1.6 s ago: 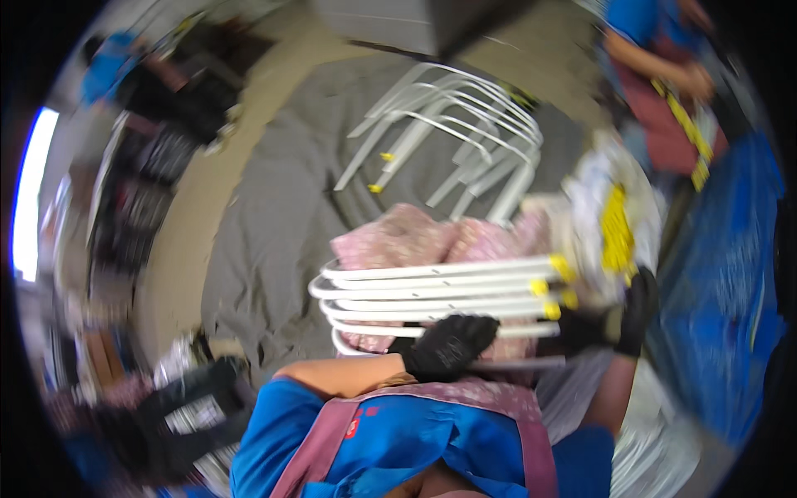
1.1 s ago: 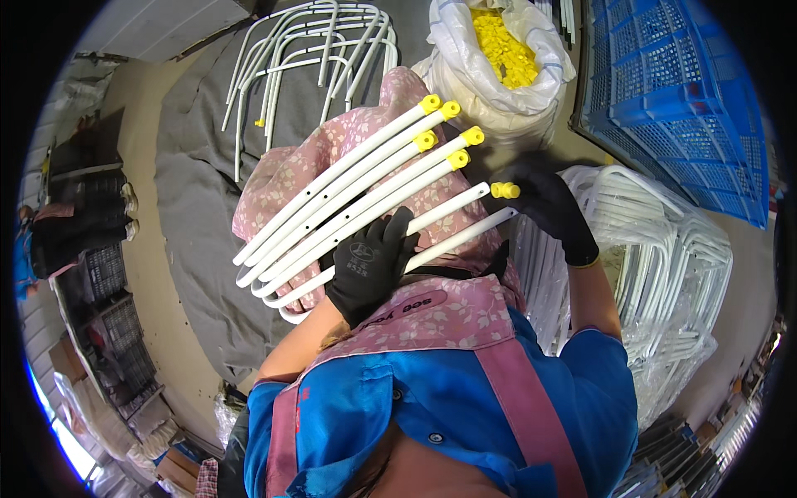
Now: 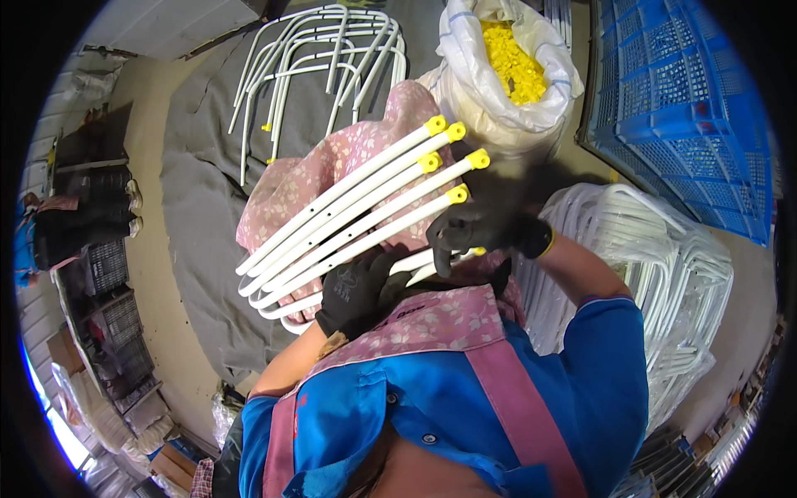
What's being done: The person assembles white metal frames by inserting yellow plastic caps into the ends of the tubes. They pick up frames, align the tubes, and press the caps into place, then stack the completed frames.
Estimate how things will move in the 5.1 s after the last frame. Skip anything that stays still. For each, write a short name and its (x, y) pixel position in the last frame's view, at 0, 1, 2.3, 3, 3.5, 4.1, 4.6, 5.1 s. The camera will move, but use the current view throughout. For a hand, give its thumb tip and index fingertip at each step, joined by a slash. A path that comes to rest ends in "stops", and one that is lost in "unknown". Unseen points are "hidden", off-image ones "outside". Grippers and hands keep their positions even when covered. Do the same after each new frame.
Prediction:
bundle of white U-shaped metal frames: (367, 218) (376, 232) (370, 226) (369, 228) (366, 228) (370, 227) (364, 220) (364, 221)
yellow plastic cap: (477, 251) (485, 239) (476, 207) (472, 208) (469, 203) (476, 203) stops
yellow plastic cap: hidden hidden (527, 201) (512, 240) (491, 253) (500, 225) (498, 217) (499, 217)
left hand: (404, 281)/(400, 253) (413, 278)/(408, 263) (414, 276)/(418, 247) (410, 289)/(413, 263) (408, 294)/(414, 261) (405, 231)/(401, 197) (411, 215)/(392, 168) (412, 209)/(393, 160)
right hand: (435, 245)/(443, 269) (492, 95)/(492, 94) (527, 207)/(521, 189) (503, 257)/(491, 244) (455, 236)/(445, 235) (512, 97)/(512, 94) (501, 97)/(506, 90) (528, 78)/(536, 78)

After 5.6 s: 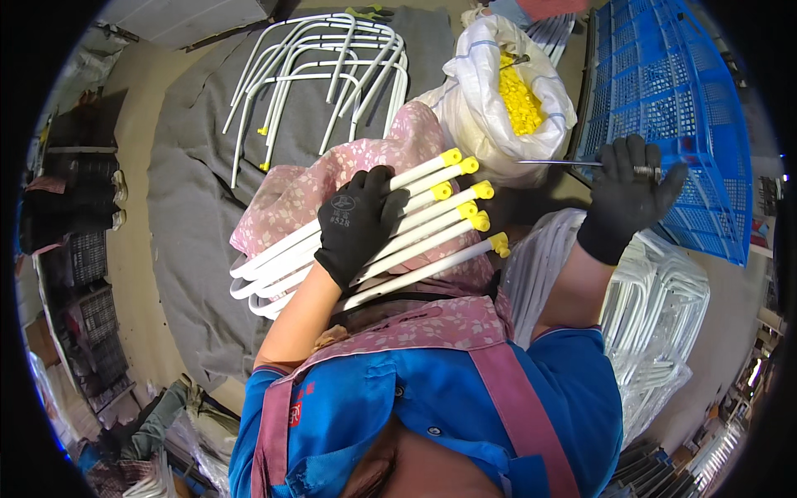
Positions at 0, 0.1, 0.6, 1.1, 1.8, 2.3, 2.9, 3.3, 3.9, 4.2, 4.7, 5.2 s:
bundle of white U-shaped metal frames: (371, 237) (371, 237) (369, 238) (371, 237) (373, 243) (373, 244) (373, 244) (375, 242) (371, 252) (367, 253) (366, 250) (370, 244)
yellow plastic cap: (479, 220) (479, 221) (480, 221) (482, 224) (483, 238) stops
screwdriver with thin metal shaft: (598, 164) (586, 172) (517, 160) (486, 170) (493, 178) (539, 214) (506, 188) (509, 189) (507, 250) (492, 240) (471, 225) (475, 223)
left hand: (401, 195)/(390, 178) (401, 193)/(390, 178) (404, 187)/(388, 177) (404, 186)/(389, 175) (414, 191)/(395, 179) (410, 191)/(390, 177) (410, 197)/(392, 179) (422, 207)/(397, 176) (426, 203)/(401, 182) (425, 196)/(401, 178) (437, 218)/(441, 191) (438, 213)/(441, 189)
right hand: (675, 165)/(655, 184) (673, 182)/(644, 201) (575, 137)/(559, 171) (549, 153)/(548, 173) (501, 189)/(512, 198) (594, 239)/(573, 258) (541, 191)/(529, 203) (544, 208)/(526, 225) (570, 290)/(548, 305) (544, 254)/(534, 273) (507, 238)/(497, 254) (490, 246)/(486, 256)

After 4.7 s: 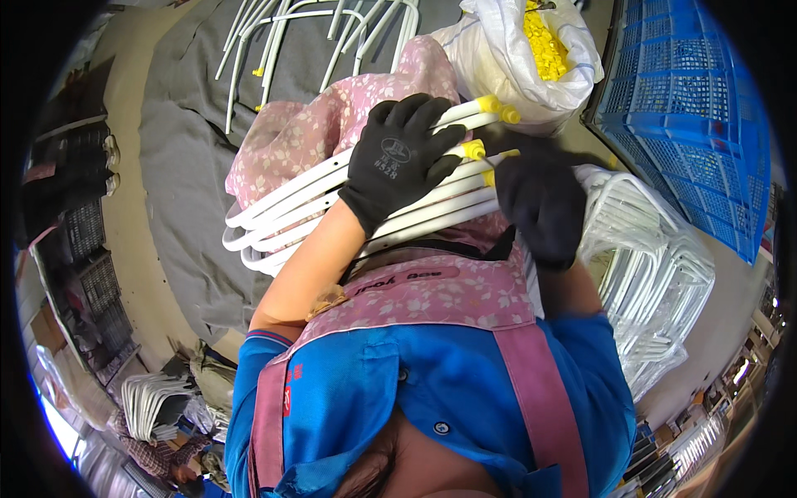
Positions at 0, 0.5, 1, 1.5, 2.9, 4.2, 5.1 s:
bundle of white U-shaped metal frames: (374, 193) (378, 187) (383, 187) (384, 186) (380, 192) (361, 183) (362, 175)
screwdriver with thin metal shaft: (501, 172) (503, 169) (592, 230) (574, 209) (569, 240) hidden hidden
left hand: (454, 160)/(461, 131) (455, 155)/(460, 129) (453, 153)/(461, 136) (465, 172)/(464, 154) (474, 171)/(482, 161) (473, 177)/(479, 147) (462, 162)/(471, 133)
right hand: (545, 192)/(526, 207) (521, 198)/(511, 207) (640, 295)/(609, 290) (605, 229)/(582, 244) (597, 306)/(587, 296) (519, 238)/(526, 219) (506, 207)/(508, 216)

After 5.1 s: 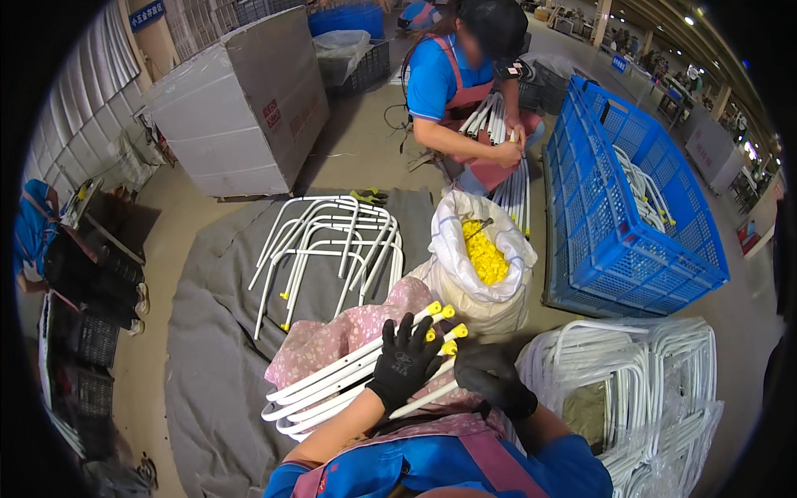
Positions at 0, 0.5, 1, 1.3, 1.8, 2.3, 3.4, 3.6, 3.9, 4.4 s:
screwdriver with thin metal shaft: hidden (473, 356) (513, 376) (493, 379) (496, 370) (495, 372) (483, 361) (487, 366) (569, 395) (511, 401)
left hand: (438, 361)/(440, 338) (439, 358)/(441, 331) (445, 378)/(446, 348) (446, 378)/(446, 361) (447, 378)/(446, 362) (446, 378)/(446, 363) (442, 373)/(443, 356) (444, 375)/(444, 359) (443, 375)/(445, 358) (457, 395)/(455, 374)
right hand: (463, 373)/(468, 381) (463, 382)/(477, 384) (542, 397)/(544, 406) (516, 409)/(522, 415) (518, 391)/(523, 396) (519, 395)/(519, 409) (497, 373)/(501, 385) (492, 392)/(499, 398) (572, 406)/(566, 430) (530, 438)/(534, 440)

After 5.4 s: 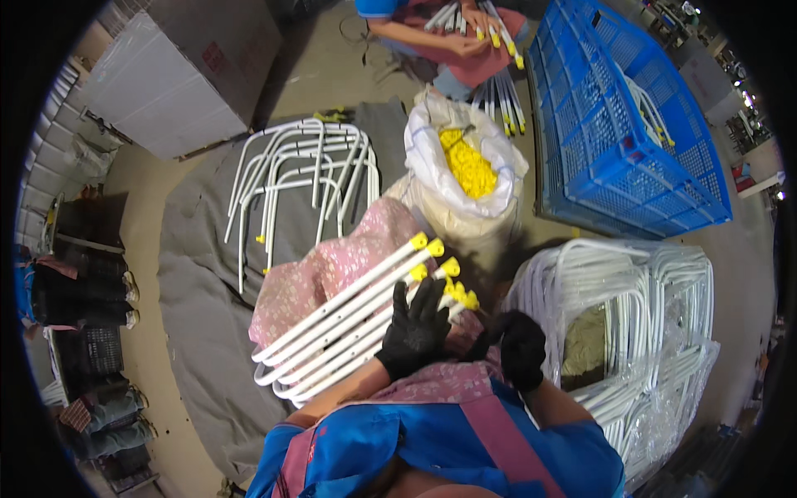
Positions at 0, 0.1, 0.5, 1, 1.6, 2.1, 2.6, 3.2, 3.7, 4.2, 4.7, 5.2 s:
bundle of white U-shaped metal frames: (355, 326) (361, 325) (368, 325) (367, 324) (361, 331) (345, 339) (376, 330) (345, 356) (346, 362) (255, 361) (188, 270) (263, 332)
screwdriver with thin metal shaft: (496, 322) (496, 321) (504, 325) (490, 234) (475, 166) hidden hidden hidden hidden hidden hidden hidden
left hand: (447, 330)/(448, 306) (449, 333)/(450, 306) (450, 327)/(448, 306) (449, 329)/(450, 307) (450, 330)/(455, 309) (314, 398)/(305, 404) (335, 404)/(328, 394) (337, 395)/(299, 385) (331, 385)/(311, 362) (239, 402)/(238, 323) (101, 226)/(129, 166) (258, 412)/(268, 327)
right hand: (507, 333)/(506, 340) (504, 325)/(504, 332) (511, 351)/(515, 354) (538, 291)/(541, 290) (468, 180)/(470, 182) (351, 334)/(344, 308) (349, 342)/(352, 340) (355, 339)/(357, 334) (378, 367)/(360, 356) (347, 389)/(312, 373) (305, 344)/(270, 301) (292, 187)/(232, 214)

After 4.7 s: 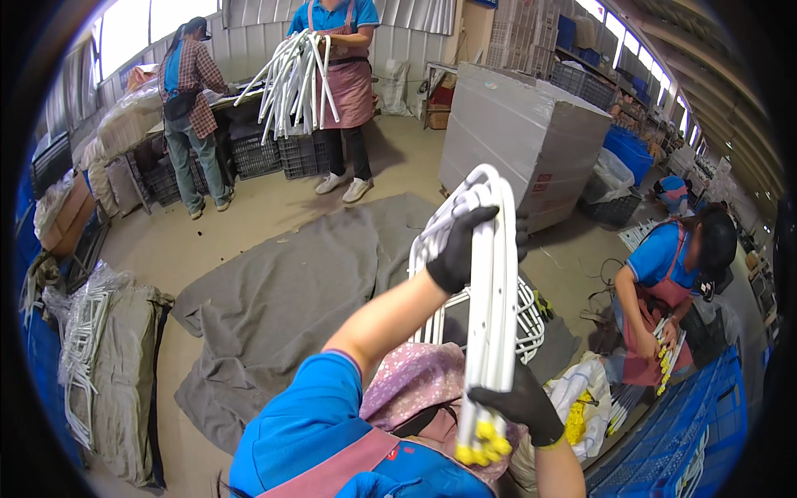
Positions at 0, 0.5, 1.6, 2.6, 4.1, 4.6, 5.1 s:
bundle of white U-shaped metal frames: (486, 293) (445, 358) (459, 340) (498, 254) (451, 411) (449, 426) (433, 442)
left hand: (490, 206)/(526, 214) (418, 382)/(473, 365) (303, 369)/(365, 343) (356, 270)/(350, 213) (384, 326)/(392, 328) (380, 348)/(397, 360) (394, 351)/(409, 363)
right hand: (468, 393)/(474, 355) (527, 326)/(508, 300) (596, 328)/(581, 278) (494, 242)/(488, 228) (541, 418)/(530, 377) (452, 362)/(460, 352) (420, 375)/(428, 364)

